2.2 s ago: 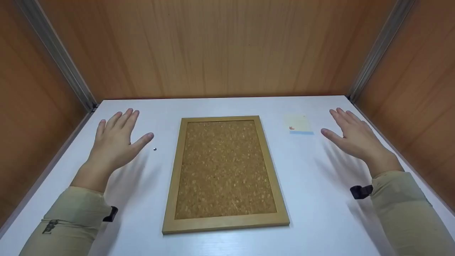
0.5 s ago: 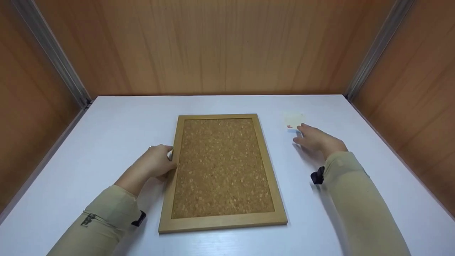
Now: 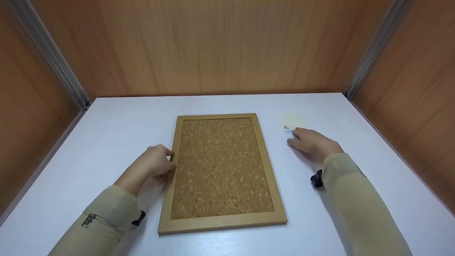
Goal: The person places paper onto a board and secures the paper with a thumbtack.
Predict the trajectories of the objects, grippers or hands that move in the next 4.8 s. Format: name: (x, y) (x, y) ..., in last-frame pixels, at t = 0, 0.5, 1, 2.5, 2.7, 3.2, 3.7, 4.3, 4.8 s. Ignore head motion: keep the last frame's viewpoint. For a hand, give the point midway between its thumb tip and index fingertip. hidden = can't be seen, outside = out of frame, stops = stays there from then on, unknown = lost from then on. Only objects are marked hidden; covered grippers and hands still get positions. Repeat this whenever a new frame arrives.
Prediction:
cream note paper with blue strip: (292, 123) (292, 133) (293, 145) stops
left hand: (170, 159) (170, 159) (170, 159) (169, 169) stops
right hand: (288, 136) (290, 148) (294, 162) (293, 150) (292, 150) (292, 150) (292, 150) (293, 148) (294, 143)

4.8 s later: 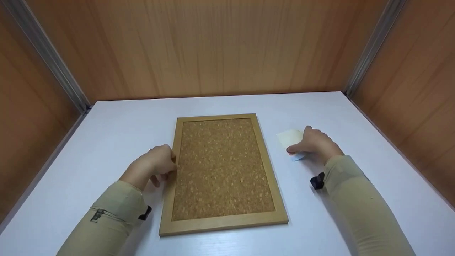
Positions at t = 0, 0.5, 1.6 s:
right hand: (294, 143) (296, 143) (297, 133)

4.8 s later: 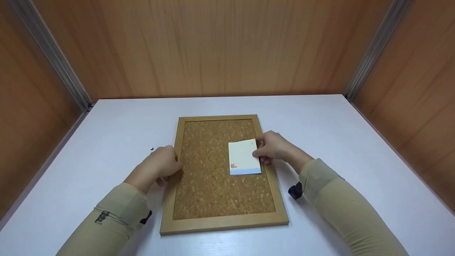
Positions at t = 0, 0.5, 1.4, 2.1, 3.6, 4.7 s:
left hand: (175, 169) (174, 168) (174, 169) (174, 169) (153, 126) (148, 151)
right hand: (249, 152) (250, 147) (255, 149) (251, 160) stops

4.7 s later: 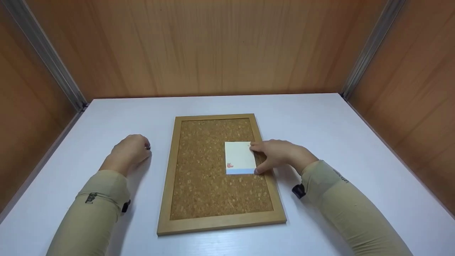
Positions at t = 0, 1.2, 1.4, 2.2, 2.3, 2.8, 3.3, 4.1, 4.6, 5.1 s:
left hand: (144, 151) (140, 142) (142, 140) (143, 161) (143, 162) (147, 163) (150, 142) (145, 156) (143, 160) (141, 161)

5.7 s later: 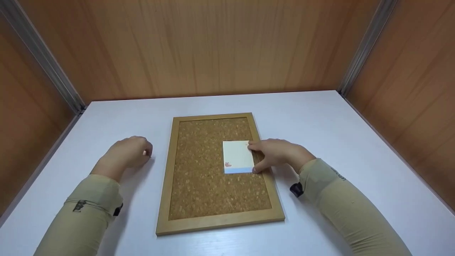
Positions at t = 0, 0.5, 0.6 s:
small metal thumbtack: (150, 156) (163, 137) (167, 136)
left hand: (144, 158) (158, 138) (163, 136)

